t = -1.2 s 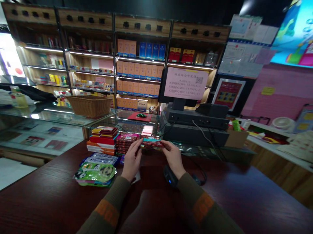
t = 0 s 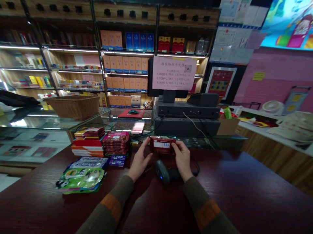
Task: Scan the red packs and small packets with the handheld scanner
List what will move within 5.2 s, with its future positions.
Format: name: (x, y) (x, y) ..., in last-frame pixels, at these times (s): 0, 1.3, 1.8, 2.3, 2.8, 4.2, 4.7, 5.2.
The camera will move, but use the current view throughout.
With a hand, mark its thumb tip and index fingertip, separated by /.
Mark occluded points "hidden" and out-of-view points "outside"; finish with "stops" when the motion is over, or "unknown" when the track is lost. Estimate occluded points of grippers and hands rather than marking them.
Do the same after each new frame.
red snack pack with teal label: (162, 146) (154, 150) (150, 148) (150, 150) (149, 149) hidden (151, 148) (153, 151)
black handheld barcode scanner: (166, 173) (166, 173) (168, 173) (168, 170) (170, 167) (167, 176) (168, 173) (168, 173)
left hand: (150, 154)/(148, 138) (144, 158)/(146, 141) (141, 157)/(143, 140) stops
right hand: (173, 143)/(172, 144) (168, 145)/(166, 141) (175, 183)/(171, 162) (176, 177)/(170, 161) (176, 177)/(172, 163) (174, 185)/(168, 170) (172, 153)/(169, 148) (162, 145)/(163, 147)

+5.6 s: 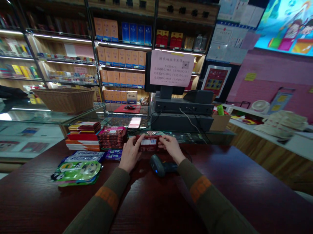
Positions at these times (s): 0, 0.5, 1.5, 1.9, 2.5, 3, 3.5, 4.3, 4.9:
red snack pack with teal label: (149, 143) (150, 140) (172, 141) (193, 143) (202, 150) (201, 151) (201, 151) (196, 151) (200, 151)
left hand: (138, 150)/(143, 135) (137, 145)/(141, 135) (161, 143)/(163, 143) (183, 144)/(183, 147) (193, 149)/(194, 151) (193, 150)/(194, 152) (194, 152)/(194, 153) (181, 145)/(183, 143) (153, 143)/(157, 141)
right hand: (158, 138)/(160, 141) (159, 137)/(160, 140) (184, 141)/(183, 141) (205, 147)/(202, 145) (212, 152)/(209, 150) (212, 153)/(208, 151) (213, 154)/(208, 150) (202, 150)/(197, 145) (178, 146)/(172, 142)

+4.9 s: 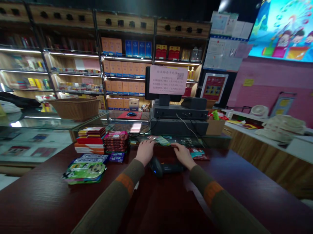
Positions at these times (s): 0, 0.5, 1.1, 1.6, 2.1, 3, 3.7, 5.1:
red snack pack with pink label: (116, 135) (116, 135) (116, 135) (117, 135) (119, 135) (143, 140) (150, 148) (148, 148)
left hand: (152, 146)/(155, 144) (129, 142)/(134, 140) (110, 137)/(112, 133) (108, 137)/(109, 135) (108, 140)/(111, 135) (137, 143)/(136, 141) (142, 147)/(140, 143) (144, 155)/(143, 138)
right hand: (176, 148)/(170, 145) (155, 144)/(150, 142) (135, 141)/(131, 138) (127, 140)/(122, 139) (131, 144)/(124, 136) (153, 141)/(153, 140) (160, 143)/(160, 145) (156, 138)/(157, 140)

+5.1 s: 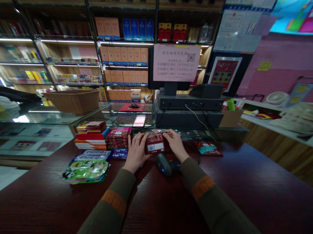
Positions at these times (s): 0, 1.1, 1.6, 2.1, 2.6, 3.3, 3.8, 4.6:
left hand: (150, 152)/(148, 134) (146, 151)/(146, 135) (146, 150)/(146, 134) (145, 150)/(145, 135) (147, 149)/(145, 134) (148, 150)/(148, 135) (150, 152)/(152, 137) (146, 145)/(147, 144)
right hand: (163, 133)/(164, 135) (176, 173)/(170, 161) (177, 173)/(171, 161) (176, 174)/(170, 159) (173, 176)/(167, 161) (170, 142)/(168, 139) (164, 139)/(167, 140) (168, 141)/(168, 140)

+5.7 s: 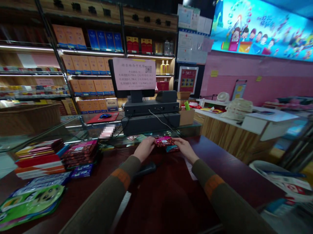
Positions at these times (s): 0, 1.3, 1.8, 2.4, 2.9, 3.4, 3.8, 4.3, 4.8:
red snack pack with pink label: (164, 141) (173, 145) (173, 146) (171, 145) (176, 145) stops
left hand: (153, 145)/(156, 146) (164, 148)/(168, 149) (161, 147)/(167, 147) (153, 146)/(157, 146) (136, 148)/(142, 145) (114, 156)/(119, 148) (89, 159)/(94, 152) (77, 158)/(78, 150) (73, 157)/(70, 151)
right hand: (174, 142)/(171, 140) (183, 145)/(179, 143) (185, 145)/(182, 141) (179, 145)/(173, 141) (164, 145)/(160, 142) (140, 149)/(135, 145) (119, 152)/(114, 148) (101, 154)/(96, 150) (91, 154)/(86, 149)

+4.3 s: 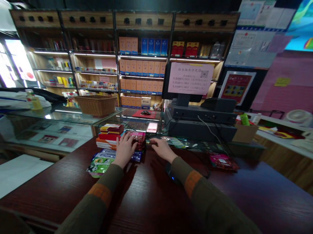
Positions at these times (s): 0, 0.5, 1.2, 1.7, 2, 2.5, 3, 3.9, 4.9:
red snack pack with pink label: (137, 136) (136, 137) (137, 138) (153, 140) (168, 144) (174, 148) (173, 152) (170, 150) (165, 149)
left hand: (136, 143)/(136, 136) (133, 141)/(130, 136) (132, 143)/(134, 136) (144, 147)/(150, 139) (158, 149)/(163, 144) (166, 150)/(168, 145) (166, 154)/(168, 142) (162, 158)/(164, 143) (157, 156)/(161, 142)
right hand: (152, 145)/(148, 141) (144, 143)/(140, 138) (144, 145)/(140, 138) (162, 143)/(158, 139) (178, 149)/(174, 145) (185, 149)/(181, 148) (184, 146)/(181, 149) (183, 146)/(180, 142) (187, 180)/(180, 166)

